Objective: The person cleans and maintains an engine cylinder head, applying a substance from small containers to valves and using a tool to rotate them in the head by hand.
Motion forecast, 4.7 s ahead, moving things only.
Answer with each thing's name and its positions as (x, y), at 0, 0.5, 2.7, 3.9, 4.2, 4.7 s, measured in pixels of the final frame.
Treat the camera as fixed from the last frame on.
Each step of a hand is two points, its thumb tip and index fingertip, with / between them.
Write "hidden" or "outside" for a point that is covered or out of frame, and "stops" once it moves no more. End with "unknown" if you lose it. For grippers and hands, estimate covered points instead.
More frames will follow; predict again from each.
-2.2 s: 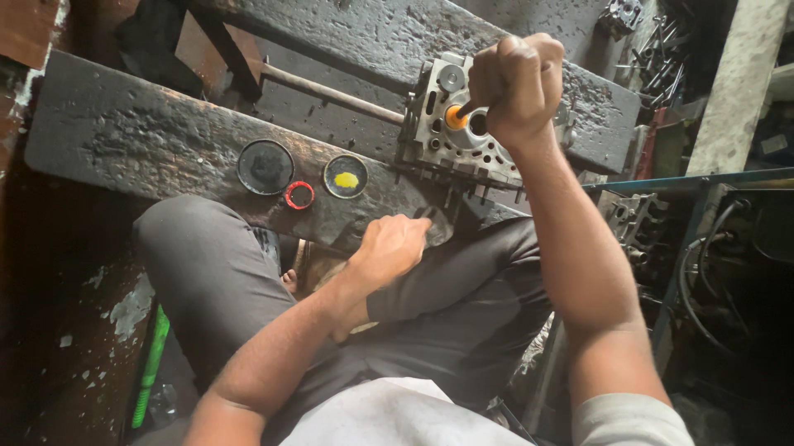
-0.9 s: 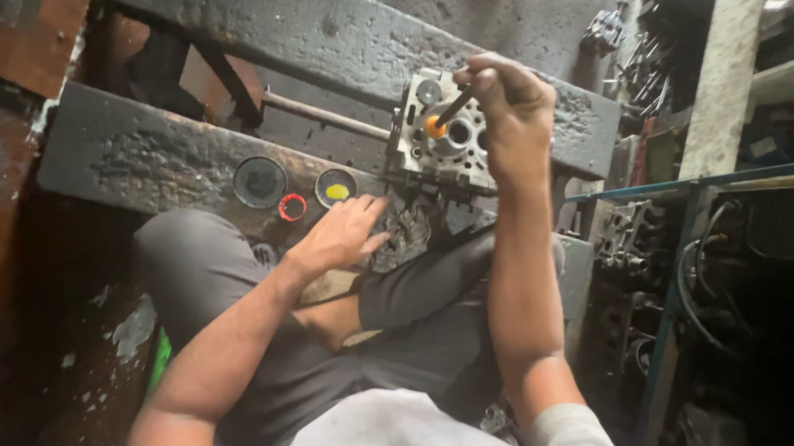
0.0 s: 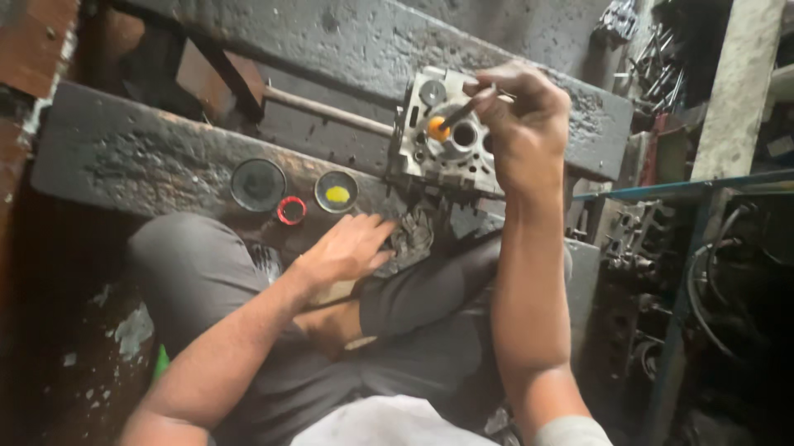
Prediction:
valve lapping stick with orange suction cup: (462, 111) (455, 113) (444, 110) (492, 90) (457, 110) (457, 111)
left hand: (392, 251)/(394, 217) (394, 230)/(393, 204) (450, 4)/outside (500, 89)/(493, 30) (477, 188)/(459, 109) (301, 113)/(316, 86)
right hand: (484, 82)/(482, 82) (499, 55)/(484, 98) (486, 78)/(511, 52) (540, 56)/(545, 37) (490, 54)/(509, 43) (485, 47)/(470, 91)

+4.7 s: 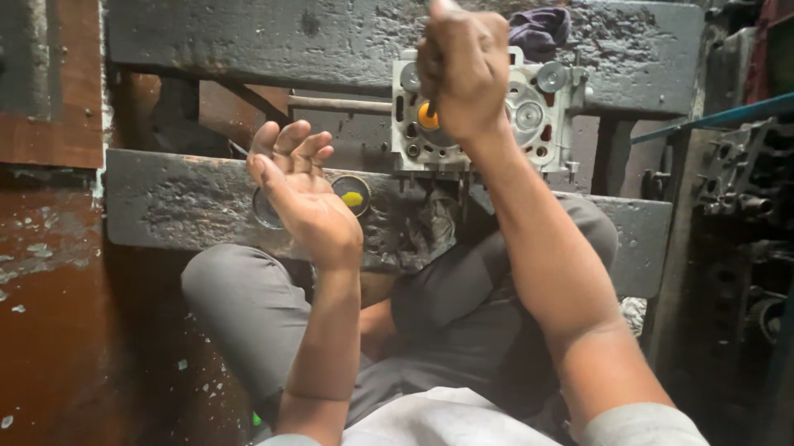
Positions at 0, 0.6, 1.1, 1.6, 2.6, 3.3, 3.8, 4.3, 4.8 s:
valve lapping stick with orange suction cup: (432, 107) (441, 98) (445, 80) (442, 100) (444, 66) (465, 91) (469, 112) (443, 94) (424, 126)
left hand: (265, 164)/(278, 127) (416, 16)/outside (459, 110)/(440, 16) (481, 189)/(440, 124) (423, 48)/(427, 3) (473, 175)/(456, 67) (457, 225)/(424, 126) (331, 214)/(328, 193) (350, 231)/(345, 203)
right hand: (442, 24)/(443, 77) (507, 15)/(486, 4) (484, 33)/outside (474, 15)/(478, 14) (429, 69)/(408, 98) (474, 40)/(461, 21) unknown

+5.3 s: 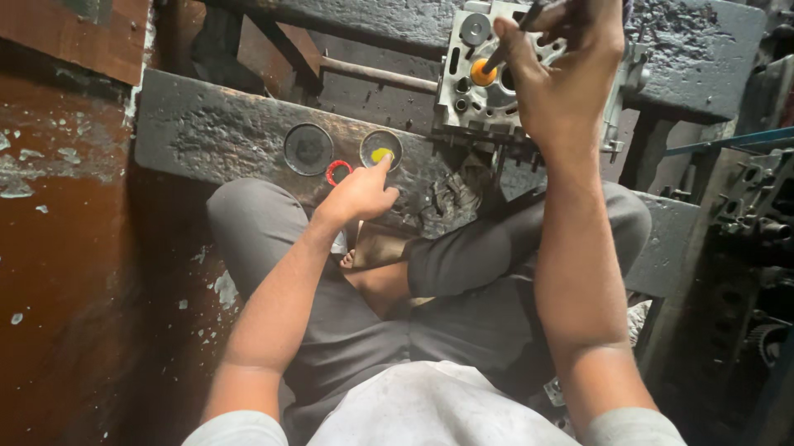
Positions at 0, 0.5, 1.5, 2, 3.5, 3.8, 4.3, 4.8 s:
valve lapping stick with orange suction cup: (501, 51) (505, 47) (504, 43) (503, 46) (501, 48) (509, 42) (501, 34) (509, 33)
left hand: (393, 190)/(386, 155) (392, 190)/(391, 157) (393, 184)/(389, 160) (391, 184)/(390, 162) (439, 109)/(463, 67) (441, 105)/(467, 63) (444, 107)/(471, 60) (443, 109)/(468, 55)
right hand: (502, 29)/outside (506, 21)/outside (499, 34)/(530, 10) (500, 35)/(526, 16) (505, 42)/outside (509, 28)/outside (504, 43)/(509, 19) (513, 29)/(518, 4)

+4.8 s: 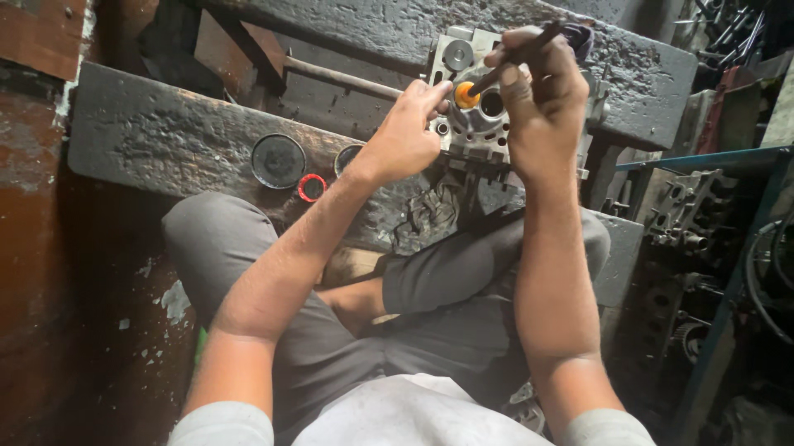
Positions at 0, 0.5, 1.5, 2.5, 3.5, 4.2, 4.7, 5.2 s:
valve lapping stick with orange suction cup: (501, 68) (512, 68) (499, 70) (469, 102) (479, 92) (516, 82) (561, 31) (498, 72)
left hand: (424, 130)/(450, 79) (429, 135)/(451, 81) (420, 123)/(447, 84) (438, 223)/(436, 213) outside (497, 48)/outside outside outside
right hand: (505, 65)/(511, 41) (533, 53)/(532, 24) (509, 48)/(519, 40) (487, 47)/(494, 49) (569, 36)/outside outside outside (560, 27)/outside

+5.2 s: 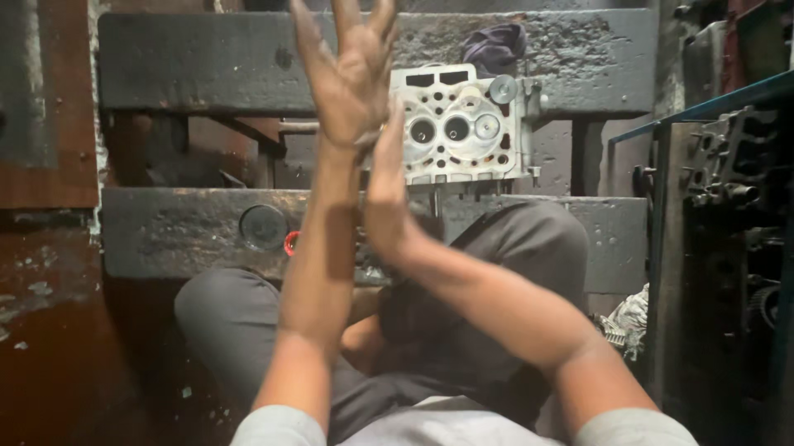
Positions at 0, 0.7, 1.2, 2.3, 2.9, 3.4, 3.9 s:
left hand: (314, 34)/outside (318, 249)/(306, 223) (344, 264)/(335, 230) (348, 262)/(338, 231) (349, 262)/(338, 231) (332, 213)/(332, 176) (357, 193)/(368, 148)
right hand: (404, 96)/(417, 52) (374, 115)/(383, 123) (443, 102)/(396, 106) (369, 138)/(359, 108) (361, 141)/(370, 95) (363, 146)/(359, 100) (357, 143)/(364, 108)

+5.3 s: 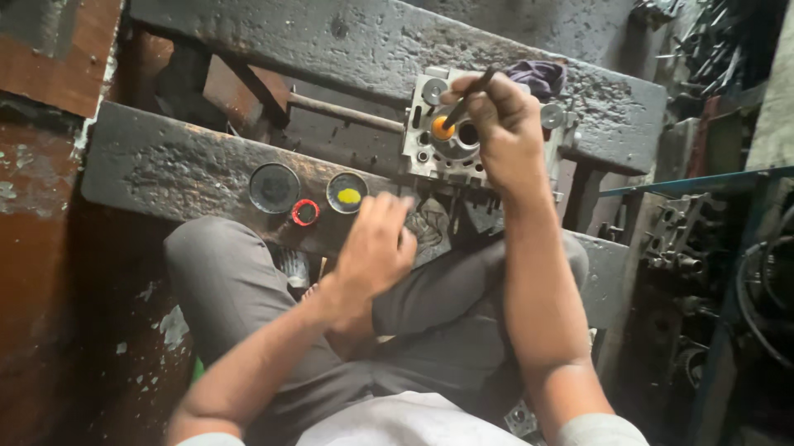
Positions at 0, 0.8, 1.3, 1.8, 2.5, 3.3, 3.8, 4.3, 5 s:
valve lapping stick with orange suction cup: (464, 102) (461, 137) (472, 153) (480, 139) (462, 142) (444, 151) (448, 144) (462, 140) (464, 122)
left hand: (405, 238)/(409, 206) (420, 269)/(409, 229) (557, 187)/(547, 85) (526, 173)/(488, 89) (473, 80)/(499, 25) (451, 20)/outside (439, 64)/(462, 20) (302, 157)/(318, 129) (476, 57)/(486, 18)
right hand: (469, 116)/(465, 107) (515, 62)/(501, 119) (549, 57)/(556, 30) (558, 51)/(588, 32) (498, 105)/(504, 69) (482, 127)/(476, 98) (477, 120)/(498, 84) (455, 112)/(451, 125) (530, 83)/(507, 50)

